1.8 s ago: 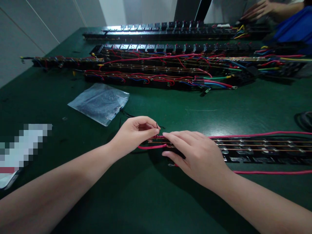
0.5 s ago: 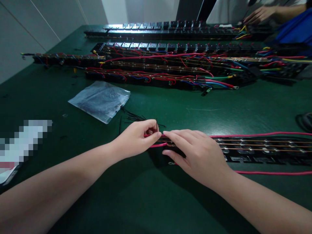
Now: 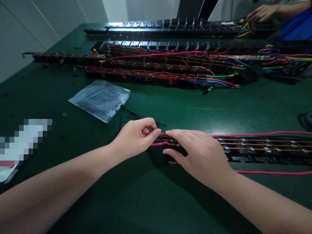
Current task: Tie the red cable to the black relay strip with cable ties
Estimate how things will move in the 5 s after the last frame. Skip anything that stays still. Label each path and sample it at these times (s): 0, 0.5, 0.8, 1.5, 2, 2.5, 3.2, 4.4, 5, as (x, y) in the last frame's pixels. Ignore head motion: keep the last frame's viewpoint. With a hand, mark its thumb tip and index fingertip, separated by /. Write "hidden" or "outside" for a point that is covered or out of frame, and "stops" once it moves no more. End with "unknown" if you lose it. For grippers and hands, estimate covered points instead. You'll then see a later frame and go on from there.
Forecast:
black relay strip with copper rails: (233, 148) (234, 154) (233, 154) (232, 154) (233, 154) stops
bunch of black cable ties: (137, 116) (137, 116) (137, 116) (137, 116) (137, 116) (137, 116) (151, 116) (157, 115) (157, 121)
left hand: (159, 130)/(154, 136) (158, 128)/(151, 137) (158, 129)/(155, 135) (156, 131)/(154, 138) (155, 129)/(149, 131) (153, 128)/(153, 130) (140, 111)/(145, 110) (151, 122)/(153, 111) (149, 121)/(153, 120)

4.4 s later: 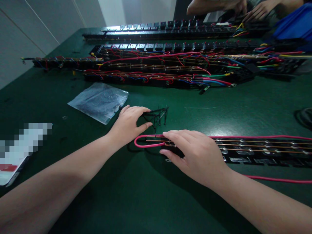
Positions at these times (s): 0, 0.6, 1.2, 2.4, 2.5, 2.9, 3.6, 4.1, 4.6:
bunch of black cable ties: (155, 116) (155, 121) (156, 124) (155, 124) (155, 124) (156, 124) stops
left hand: (150, 122)/(150, 111) (147, 121)/(151, 121) (144, 122)/(152, 118) (140, 121)/(143, 126) (140, 121)/(143, 125) (141, 122)/(144, 128) (139, 127)/(141, 132) (139, 131)/(141, 135) (140, 132)/(140, 135)

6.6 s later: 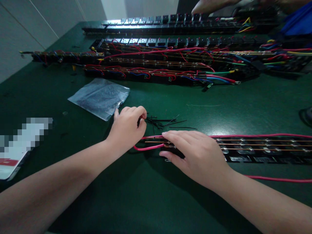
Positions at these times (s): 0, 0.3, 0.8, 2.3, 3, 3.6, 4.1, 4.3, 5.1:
black relay strip with copper rails: (231, 149) (231, 149) (232, 150) hidden (240, 151) stops
red cable with ring terminal: (229, 136) (228, 136) (229, 136) hidden (237, 137) (238, 137) (239, 137) (239, 137) (236, 136)
bunch of black cable ties: (156, 122) (155, 121) (152, 120) (150, 116) (150, 118) (157, 116) (160, 118) stops
left hand: (141, 119)/(144, 120) (141, 119)/(144, 120) (141, 115)/(145, 116) (142, 107)/(146, 94) (133, 112)/(147, 101) (143, 113)/(147, 112) (142, 127)/(154, 110) (148, 127)/(154, 113) (156, 135)/(151, 139)

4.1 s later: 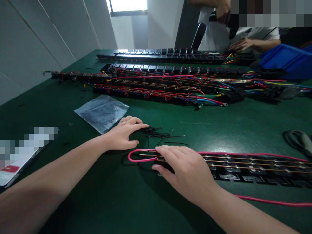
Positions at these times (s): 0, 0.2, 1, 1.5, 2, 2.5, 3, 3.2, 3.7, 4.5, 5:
black relay strip with copper rails: (221, 168) (221, 167) (220, 165) (217, 165) (217, 165) (215, 164) (214, 164) (215, 164) (213, 162) (212, 163) (215, 165)
red cable with ring terminal: (218, 153) (218, 153) (216, 152) (213, 152) (214, 152) (212, 153) (212, 153) (212, 152) (209, 150) stops
left hand: (137, 140)/(150, 125) (143, 140)/(149, 127) (149, 148)/(145, 152) (149, 147)/(142, 153) (147, 146)/(143, 149) (147, 154)/(143, 149) (149, 164)/(150, 149) (148, 162)/(149, 150) (143, 154)/(145, 146) (154, 160)/(153, 143) (151, 155)/(151, 143)
right hand: (155, 164)/(156, 151) (155, 164)/(156, 151) (154, 163)/(156, 151) (154, 164)/(156, 150) (154, 164)/(158, 148) (154, 164)/(158, 150) (155, 163)/(158, 150) (155, 163)/(157, 150) (162, 161)/(160, 146) (160, 157)/(158, 146) (166, 158)/(162, 142)

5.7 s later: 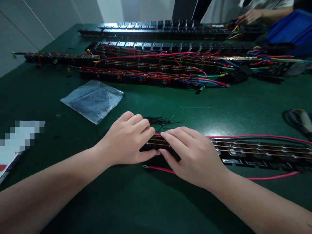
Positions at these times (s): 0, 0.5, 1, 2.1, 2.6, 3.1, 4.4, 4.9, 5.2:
black relay strip with copper rails: (216, 151) (220, 152) (223, 155) (216, 156) (211, 154) (211, 154) (213, 155) (217, 155) (217, 155)
red cable with ring terminal: (211, 137) (217, 138) (220, 142) (215, 140) (213, 140) (212, 140) (213, 140) (218, 140) (218, 140)
bunch of black cable ties: (155, 121) (155, 121) (155, 121) (152, 120) (154, 121) (154, 120) (147, 119) stops
left hand: (157, 148)/(149, 134) (155, 144)/(149, 137) (157, 156)/(144, 143) (137, 117)/(147, 116) (143, 119)/(147, 118) (142, 118)/(146, 118) (158, 121)/(153, 120) (156, 128)/(157, 121) (155, 128)/(158, 117)
right hand: (162, 148)/(160, 137) (165, 147)/(166, 138) (163, 154)/(165, 145) (163, 155)/(168, 148) (163, 155)/(168, 148) (162, 155)/(166, 148) (163, 154)/(168, 150) (161, 134)/(163, 135) (158, 128)/(156, 129)

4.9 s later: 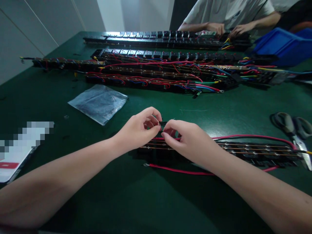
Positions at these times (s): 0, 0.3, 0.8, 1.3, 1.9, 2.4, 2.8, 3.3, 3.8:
black relay strip with copper rails: (214, 152) (214, 152) (214, 152) (214, 152) (210, 151) (205, 150) stops
single black cable tie: (160, 128) (161, 126) (162, 129) (160, 135) stops
left hand: (160, 128)/(161, 122) (159, 128)/(162, 119) (161, 131)/(165, 121) (159, 136)/(165, 127) (160, 144)/(157, 138) (163, 149)/(156, 137) (162, 149)/(155, 137) (161, 148)/(154, 137) (160, 147)/(153, 138)
right hand: (164, 133)/(165, 135) (161, 129)/(160, 129) (163, 130)/(161, 130) (162, 135)/(161, 136) (165, 138)/(160, 140) (165, 137)/(159, 138) (164, 136)/(161, 137) (163, 133)/(162, 135) (164, 133)/(163, 134)

